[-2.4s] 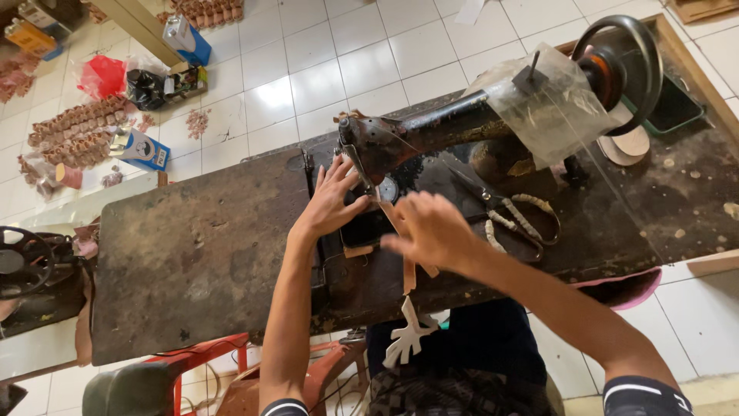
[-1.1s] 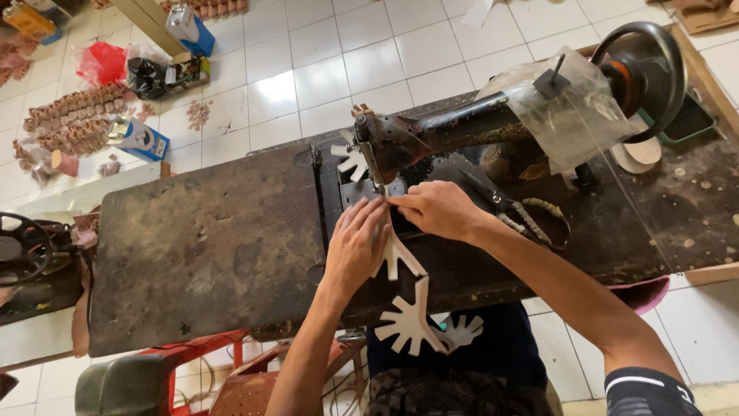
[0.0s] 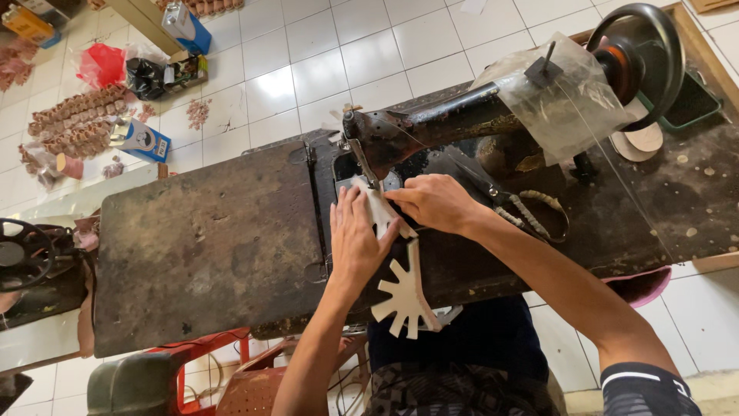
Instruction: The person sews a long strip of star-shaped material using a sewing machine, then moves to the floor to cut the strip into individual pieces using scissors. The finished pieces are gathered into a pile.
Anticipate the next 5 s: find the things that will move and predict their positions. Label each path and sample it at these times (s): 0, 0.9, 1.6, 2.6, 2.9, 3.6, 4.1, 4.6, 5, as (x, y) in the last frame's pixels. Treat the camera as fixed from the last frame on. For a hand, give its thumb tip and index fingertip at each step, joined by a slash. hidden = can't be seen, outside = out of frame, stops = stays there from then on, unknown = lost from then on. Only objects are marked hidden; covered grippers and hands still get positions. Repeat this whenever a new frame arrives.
strip of star-shaped leather pieces: (387, 225) (387, 235) (378, 245) (386, 240) (384, 233) (387, 223) (384, 213) (387, 219) (394, 239)
left hand: (396, 222)/(363, 189) (384, 220)/(366, 178) (378, 201)/(371, 167) (381, 215)/(378, 197) (399, 239)/(380, 211) (403, 227)/(367, 201) (395, 215)/(363, 180) (387, 221)/(365, 180) (381, 209)/(371, 169)

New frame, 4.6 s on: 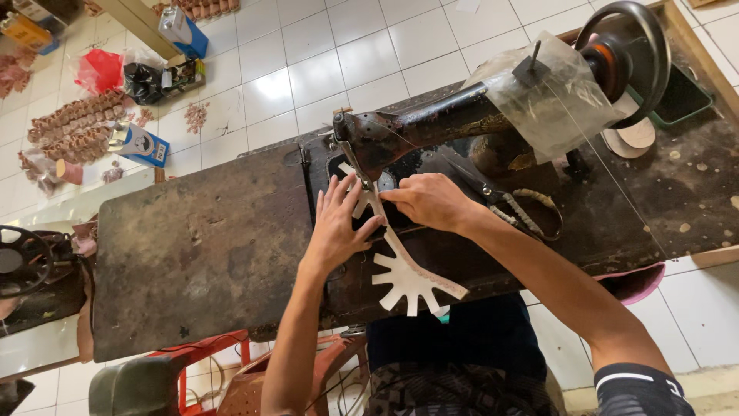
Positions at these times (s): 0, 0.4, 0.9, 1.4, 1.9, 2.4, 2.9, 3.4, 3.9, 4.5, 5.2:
strip of star-shaped leather pieces: (381, 220) (388, 239) (391, 239) (379, 239) (376, 237) (376, 227) (373, 219) (371, 209) (364, 199) (363, 192) (337, 165)
left hand: (381, 221)/(358, 180) (374, 209)/(364, 170) (367, 196)/(366, 163) (375, 226)/(374, 207) (368, 221)/(372, 201) (384, 233)/(366, 207) (395, 233)/(356, 202) (386, 219)/(353, 182) (377, 221)/(358, 177) (369, 210)/(362, 175) (353, 176)/(351, 157)
right hand: (395, 203)/(382, 195) (395, 205)/(381, 198) (390, 220)/(388, 210) (389, 249)/(385, 229) (392, 211)/(381, 199) (391, 209)/(379, 197) (390, 207)/(379, 197) (393, 206)/(382, 196) (395, 207)/(381, 196) (395, 209)/(381, 197) (609, 55)/(630, 34)

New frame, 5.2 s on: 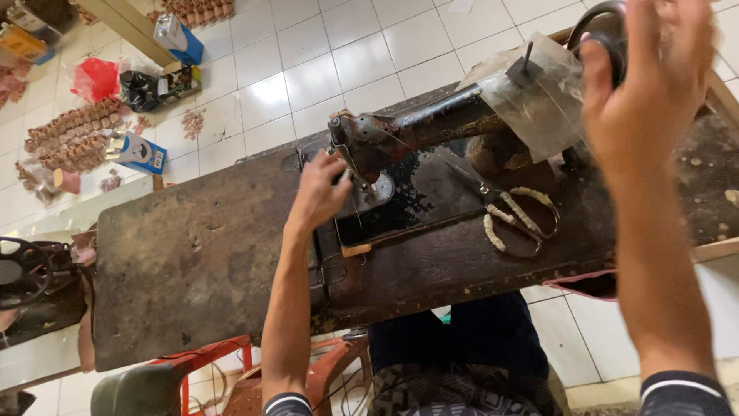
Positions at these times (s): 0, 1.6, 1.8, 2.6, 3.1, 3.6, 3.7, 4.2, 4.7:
strip of star-shaped leather pieces: (335, 168) (267, 188) (263, 191) (249, 208) (240, 213) (232, 213) (234, 213) (305, 196) (301, 84)
large scissors with wrapped handles: (499, 203) (499, 203) (499, 203) (500, 203) (342, 243) (363, 248) (386, 253) (455, 233) (470, 217)
black sewing machine handwheel: (612, 60) (572, 53) (581, 56) (610, 63) stops
left hand: (351, 178)/(348, 160) (248, 187)/(237, 171) (243, 191)/(231, 175) (230, 214)/(207, 199) (225, 221)/(200, 205) (218, 223)/(201, 209) (228, 222)/(216, 211) (298, 214)/(280, 209) (287, 85)/(283, 91)
right hand: (599, 53)/(620, 33) (451, 160)/(449, 149) unknown

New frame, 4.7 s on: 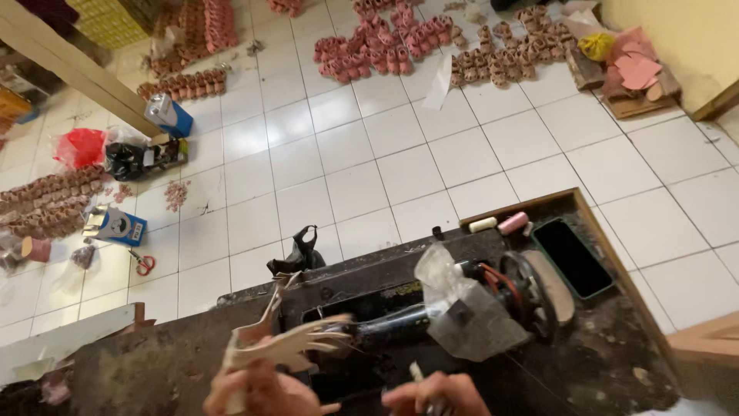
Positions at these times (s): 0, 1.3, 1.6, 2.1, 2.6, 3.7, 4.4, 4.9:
strip of star-shaped leather pieces: (277, 344) (583, 258) (577, 172) (619, 68) outside (301, 58) (296, 127) (318, 142)
large scissors with wrapped handles: (427, 393) (712, 251) (700, 113) outside outside outside (316, 92) (347, 102)
left hand: (265, 352)/(262, 351) outside outside (639, 205)/(615, 189) outside/(567, 1) (291, 20)/(288, 36) (300, 107)/(296, 116) (322, 122)/(317, 127)
right hand: (424, 406)/(423, 391) (643, 266)/(667, 252) (640, 141)/(662, 128) (648, 9)/outside outside (320, 5)/(324, 1) (307, 95)/(310, 91) (339, 105)/(342, 100)

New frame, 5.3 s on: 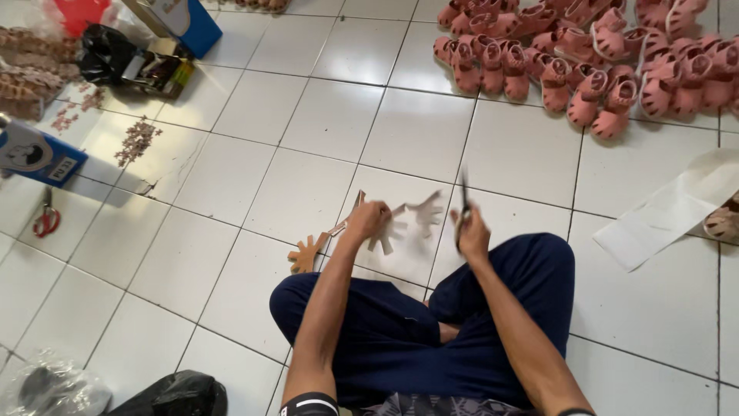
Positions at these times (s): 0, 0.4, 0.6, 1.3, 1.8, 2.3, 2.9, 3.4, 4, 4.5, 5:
strip of star-shaped leather pieces: (352, 220) (358, 216) (355, 218) (342, 251) (333, 254) (362, 265) (341, 259) (348, 254) (332, 229) (278, 263) (404, 271)
large scissors with wrapped handles: (464, 210) (419, 245) (427, 245) (452, 224) (425, 253) (466, 206) (425, 260) (420, 252) (391, 182) (423, 179) (474, 185)
left hand: (392, 208)/(389, 209) (384, 226)/(385, 225) (384, 227)/(386, 224) (401, 226)/(401, 231) (394, 226)/(394, 228) (396, 246)/(396, 243) (392, 237)/(390, 235) (393, 233)/(388, 234) (321, 237)/(325, 224) (190, 364)/(201, 347) (419, 245)/(417, 238)
right hand: (448, 211)/(460, 205) (415, 242)/(413, 255) (416, 243)/(425, 260) (444, 230)/(448, 231) (417, 252)/(425, 272) (446, 215)/(454, 209) (422, 257)/(420, 278) (410, 256)/(420, 272) (369, 201)/(379, 191) (387, 203)/(399, 187) (452, 199)/(460, 187)

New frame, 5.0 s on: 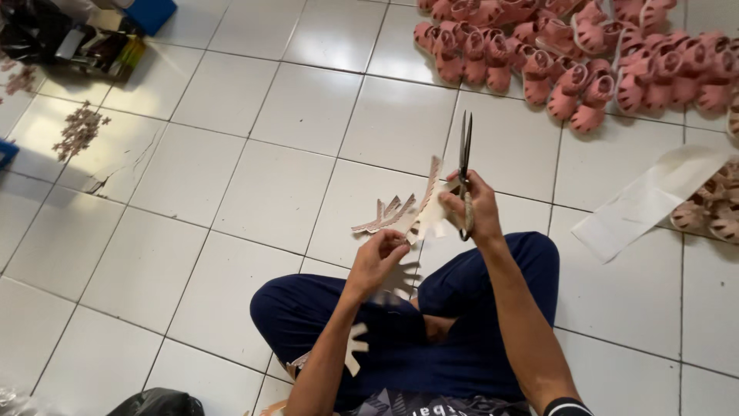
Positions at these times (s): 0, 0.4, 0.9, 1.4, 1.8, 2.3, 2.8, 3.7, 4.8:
strip of star-shaped leather pieces: (393, 272) (346, 322) (340, 319) (383, 286) (339, 255) (341, 253) (383, 289) (336, 261) (339, 301)
large scissors with wrapped handles: (464, 181) (426, 265) (420, 250) (478, 206) (424, 259) (434, 238) (463, 199) (421, 254) (422, 268)
left hand: (409, 245)/(405, 237) (386, 227)/(384, 225) (382, 232)/(383, 229) (383, 274)/(385, 263) (375, 214)/(377, 215) (387, 223)/(385, 229) (395, 259)/(396, 251) (391, 223)/(393, 219) (386, 224)/(387, 210)
right hand: (441, 196)/(449, 184) (424, 259)/(419, 278) (410, 250)/(415, 268) (451, 216)/(463, 207) (426, 255)/(411, 264) (425, 243)/(430, 252) (437, 211)/(446, 204) (416, 255)/(413, 268) (428, 269)/(414, 283)

